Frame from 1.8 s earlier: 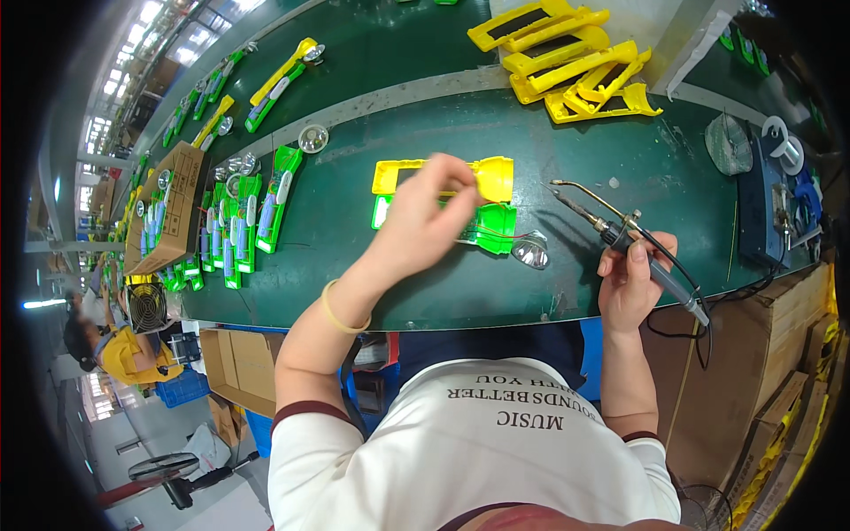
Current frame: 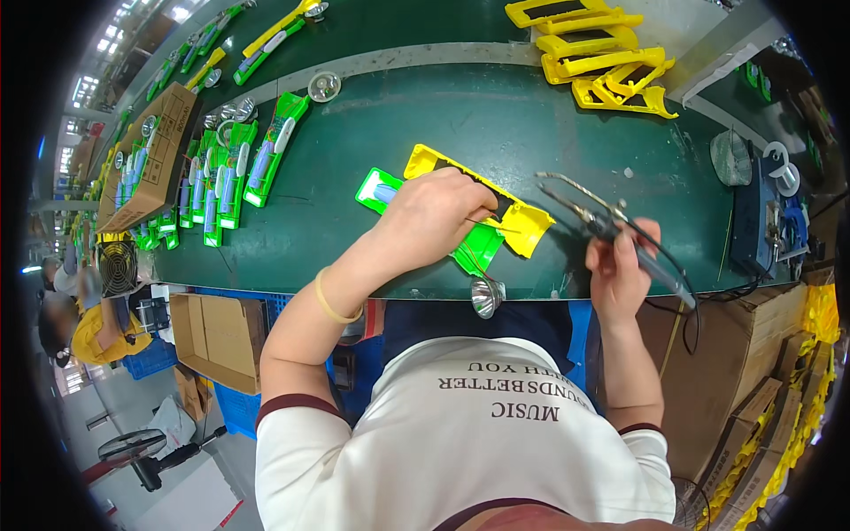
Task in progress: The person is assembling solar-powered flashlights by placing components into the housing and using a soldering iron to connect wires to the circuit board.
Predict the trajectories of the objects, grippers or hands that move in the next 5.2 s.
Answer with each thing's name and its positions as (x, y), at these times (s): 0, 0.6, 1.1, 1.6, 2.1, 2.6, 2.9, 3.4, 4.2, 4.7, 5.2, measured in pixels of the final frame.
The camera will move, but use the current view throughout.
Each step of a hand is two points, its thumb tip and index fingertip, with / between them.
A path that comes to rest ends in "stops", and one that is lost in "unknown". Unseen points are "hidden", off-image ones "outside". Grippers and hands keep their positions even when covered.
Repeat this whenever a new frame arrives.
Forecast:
grey soldering iron: (630, 243) (596, 273) (628, 263) (605, 235) (569, 235) (536, 224) (531, 224) (528, 222) (676, 97) (641, 191) (699, 215)
yellow housing half with solar panel: (481, 196) (487, 200) (487, 200) (490, 201) (472, 192) (462, 186) (459, 187) (457, 183) (476, 194) (476, 194) (462, 215)
yellow housing half with solar panel: (635, 76) (635, 76) (635, 76) (635, 76) (635, 76) (635, 76) (635, 76) (635, 76) (633, 84) (594, 155) (604, 160)
left hand: (482, 212)/(481, 206) (488, 212)/(487, 206) (488, 209)/(485, 204) (473, 201)/(467, 188) (417, 174)/(417, 170) (424, 173)/(424, 166) (424, 172)/(423, 166) (424, 172)/(420, 164) (423, 170)/(420, 164) (419, 169)/(419, 163) (408, 229)/(418, 190)
right hand: (619, 232)/(620, 225) (573, 265)/(596, 257) (617, 250)/(625, 238) (583, 212)/(591, 202) (539, 219)/(560, 213) (504, 214)/(528, 208) (500, 215)/(524, 207) (495, 213)/(519, 205) (666, 82)/(667, 67) (656, 206)/(653, 156) (710, 228)/(706, 194)

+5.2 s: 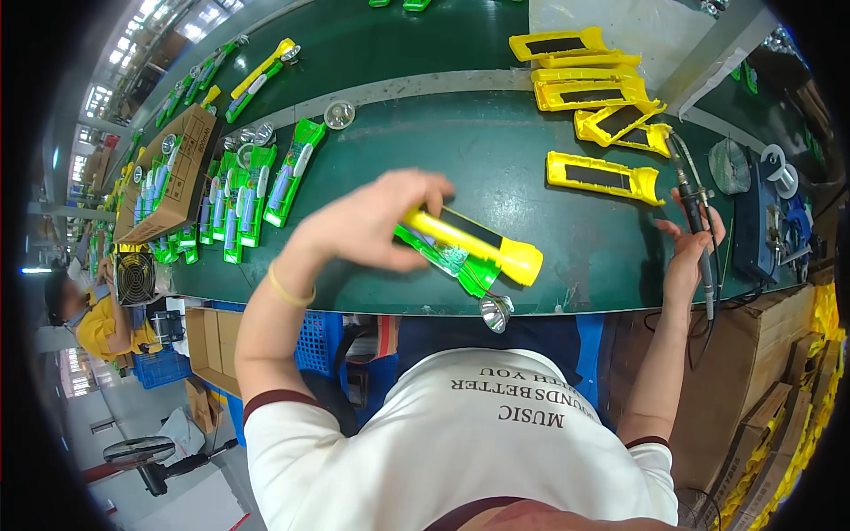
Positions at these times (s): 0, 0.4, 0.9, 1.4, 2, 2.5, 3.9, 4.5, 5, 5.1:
grey soldering iron: (696, 223) (674, 217) (654, 229) (647, 231) (673, 262) (639, 272) (631, 276) (621, 282) (609, 282) (609, 280)
yellow housing half with solar panel: (471, 235) (426, 38) (427, 48) stops
green flashlight half with battery and reflector: (444, 254) (430, 55) (419, 68) stops
yellow housing half with solar panel: (603, 178) (597, 184) (573, 178) (558, 181) (508, 182) stops
green flashlight half with battery and reflector: (417, 4) (417, 4) outside (501, 200) (510, 240) (506, 223) stops
left hand: (421, 249)/(430, 213) (399, 80)/(383, 58) (424, 8)/outside (446, 217)/(457, 169) (459, 254)/(469, 196) (505, 243)/(511, 234) (488, 227)/(481, 212) (494, 236)/(500, 228) stops
right hand: (706, 234)/(703, 202) (685, 225)/(678, 199) (666, 245)/(652, 218) (657, 244)/(642, 213) (684, 260)/(675, 246) (634, 266)/(642, 258) (623, 268)/(631, 261) (612, 277)/(623, 267) (588, 274)/(608, 266) (586, 272)/(605, 264)

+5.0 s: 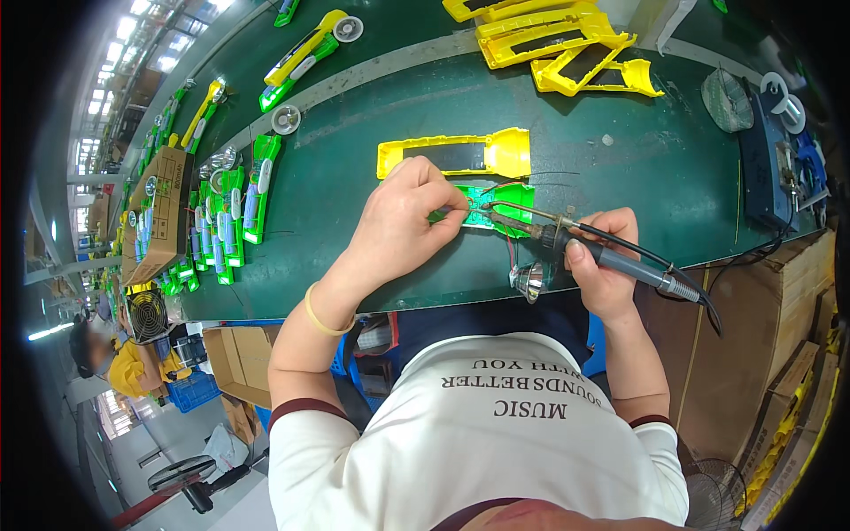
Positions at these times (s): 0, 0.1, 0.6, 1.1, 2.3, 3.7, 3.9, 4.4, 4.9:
grey soldering iron: (595, 252) (594, 249) (609, 246) (609, 249) (600, 252) (652, 236) (655, 232) (639, 233) (605, 210)
green flashlight half with battery and reflector: (462, 207) (463, 208) (459, 209) (462, 206) (462, 206) (462, 206) (462, 206) (428, 193) (455, 213)
left hand: (452, 216)/(454, 208) (452, 216)/(454, 208) (454, 216)/(454, 207) (442, 233)/(444, 219) (452, 225)/(470, 216) (497, 177)/(493, 166) (493, 162)/(492, 155) (465, 166)/(458, 161) (477, 172)/(472, 166)
right hand: (568, 246)/(591, 234) (566, 244)/(589, 231) (592, 238)/(609, 225) (592, 246)/(607, 231) (575, 246)/(596, 235) (667, 233)/(655, 219) (670, 232)/(658, 219) (643, 224)/(636, 216) (581, 201)/(597, 193)

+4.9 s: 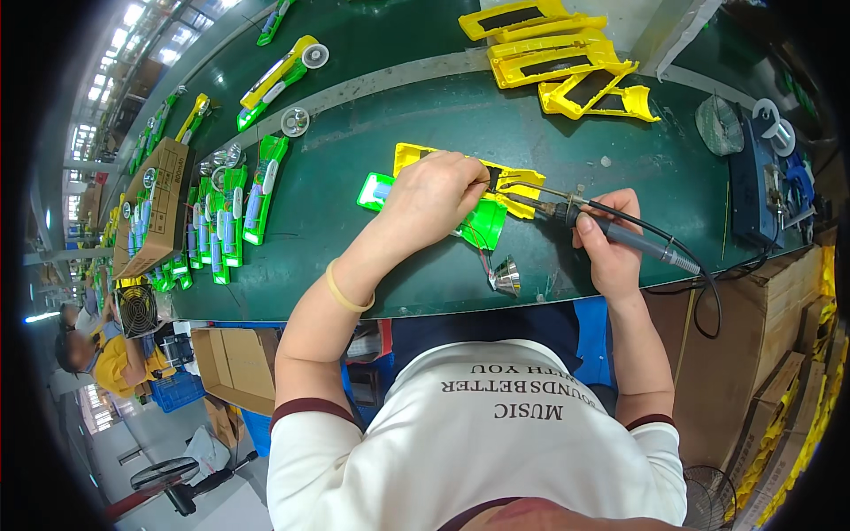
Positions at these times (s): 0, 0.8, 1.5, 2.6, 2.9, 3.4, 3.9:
grey soldering iron: (600, 227) (596, 221) (583, 168) (604, 204) (554, 197) (541, 208) (646, 155)
yellow housing half with solar panel: (471, 177) (471, 177) (468, 183) (487, 187) (470, 185) (468, 188) (488, 190)
left hand: (482, 187)/(476, 180) (483, 183)/(476, 177) (483, 182)/(478, 176) (424, 187)/(425, 177) stops
right hand: (579, 218)/(593, 210) (575, 212)/(592, 205) (576, 153)/(575, 138) (583, 187)/(592, 177) (521, 186)/(545, 180) (510, 202)/(534, 195) (652, 150)/(642, 137)

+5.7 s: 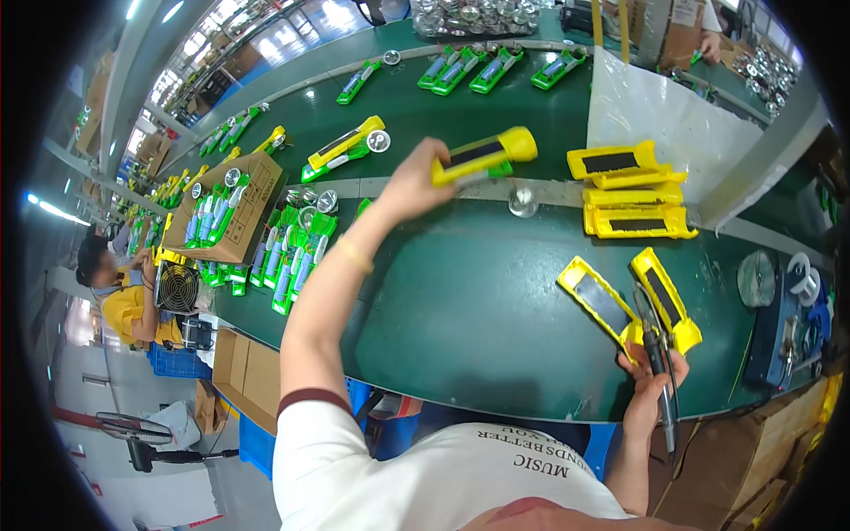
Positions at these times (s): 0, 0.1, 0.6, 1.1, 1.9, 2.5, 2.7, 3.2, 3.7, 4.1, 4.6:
grey soldering iron: (657, 365) (656, 361) (661, 363) (663, 343) (665, 354) (637, 319) (681, 341) (652, 377) (602, 389) (593, 390) (605, 390)
yellow housing half with solar panel: (483, 154) (474, 130) (449, 132) stops
green flashlight half with battery and reflector: (478, 174) (468, 148) (434, 150) stops
yellow housing half with solar panel: (602, 304) (598, 304) (597, 321) (599, 308) (587, 312) (529, 314) (521, 303) stops
pair of green flashlight halves: (450, 70) (450, 70) (449, 67) (339, 86) (219, 221) (219, 221) (219, 221) hidden hidden hidden hidden
green flashlight half with battery and reflector: (359, 219) (359, 219) (359, 219) (359, 219) (348, 251) (510, 362) (506, 358) (494, 338) (506, 342) stops
left hand: (454, 199)/(447, 169) (449, 162)/(442, 136) (450, 87)/(428, 55) (330, 124)/(312, 82) (356, 255)/(340, 217) (508, 366)/(527, 330) (457, 343)/(465, 300) (467, 352)/(476, 314) (499, 350)/(503, 346) (489, 345)/(494, 340) (490, 345)/(494, 340)
right hand: (666, 379)/(663, 351) (665, 379)/(665, 351) (679, 394)/(673, 369) (683, 375)/(680, 346) (677, 362)/(675, 329) (658, 326)/(644, 299) (698, 347)/(684, 323) (660, 377)/(657, 366) (592, 383)/(610, 374) (575, 387)/(598, 380) (591, 385)/(609, 375)

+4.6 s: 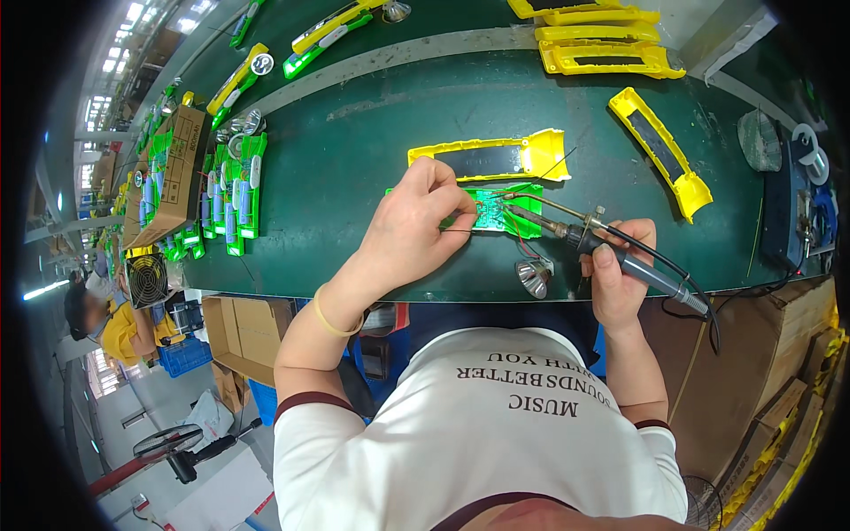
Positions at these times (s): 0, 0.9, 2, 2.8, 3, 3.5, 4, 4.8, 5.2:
grey soldering iron: (614, 256) (610, 259) (653, 263) (669, 262) (668, 262) (666, 259) (668, 258) (642, 246) (623, 233)
yellow housing half with solar panel: (487, 159) (487, 159) (487, 159) (487, 159) (487, 159) (487, 159) (497, 168) (496, 184) (490, 179)
green flashlight half with battery and reflector: (474, 210) (474, 206) (471, 207) (461, 211) (461, 211) (462, 205) (446, 205) (458, 216) (456, 215)
left hand: (461, 219)/(463, 211) (463, 227)/(472, 218) (465, 226)/(470, 218) (518, 210)/(518, 204) (511, 218)/(514, 205) (511, 200)/(511, 193) (499, 198)/(499, 189) (504, 222)/(511, 211) (507, 218)/(509, 208)
right hand: (595, 251)/(614, 238) (586, 250)/(609, 242) (653, 254)/(661, 244) (677, 254)/(670, 245) (677, 255)/(670, 243) (676, 252)/(668, 241) (677, 252)/(671, 238) (655, 254)/(645, 216) (629, 230)/(621, 199)

